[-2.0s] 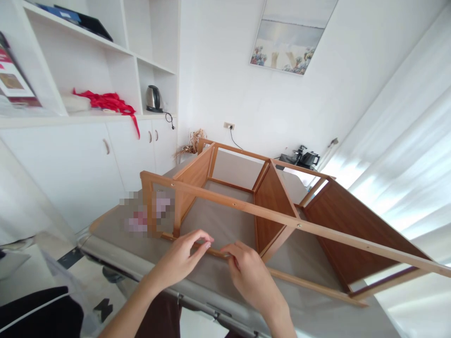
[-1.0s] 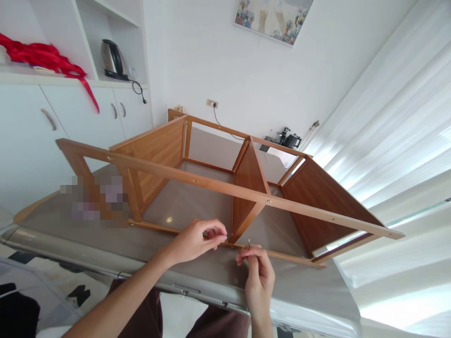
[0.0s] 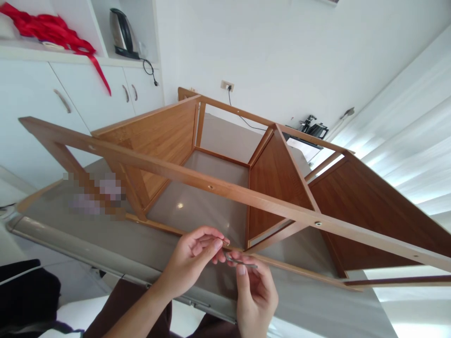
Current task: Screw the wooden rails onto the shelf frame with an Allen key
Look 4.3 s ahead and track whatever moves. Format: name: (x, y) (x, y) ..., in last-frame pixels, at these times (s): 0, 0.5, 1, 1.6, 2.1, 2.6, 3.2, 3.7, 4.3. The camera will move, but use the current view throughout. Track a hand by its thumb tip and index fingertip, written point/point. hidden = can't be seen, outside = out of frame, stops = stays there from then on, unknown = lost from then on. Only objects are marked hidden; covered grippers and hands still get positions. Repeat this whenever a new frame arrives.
left hand: (221, 242)/(223, 240) (220, 243)/(223, 240) (221, 242)/(224, 240) (220, 246)/(224, 242) (222, 250)/(224, 248) (221, 250)/(224, 246) (222, 253)/(225, 242) (223, 254)/(225, 245) (226, 252)/(223, 249)

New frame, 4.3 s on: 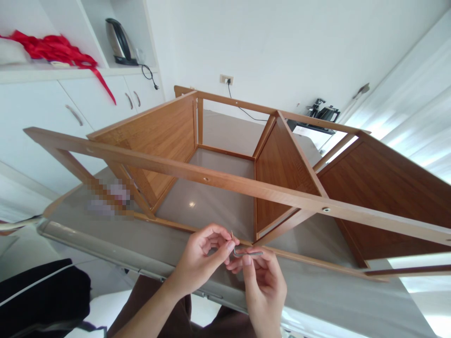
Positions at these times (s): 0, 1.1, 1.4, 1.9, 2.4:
metal Allen key: (247, 253) (265, 277) (267, 276) (268, 269) (265, 269)
small metal screw: (233, 238) (258, 256) stops
left hand: (232, 245)/(230, 242) (253, 276)/(261, 263) (253, 275)/(260, 264) (254, 270)/(262, 261) (252, 269)/(256, 263)
right hand: (246, 259)/(246, 255) (264, 282)/(264, 276) (265, 281)/(264, 275) (265, 276)/(265, 270) (261, 275)/(258, 259)

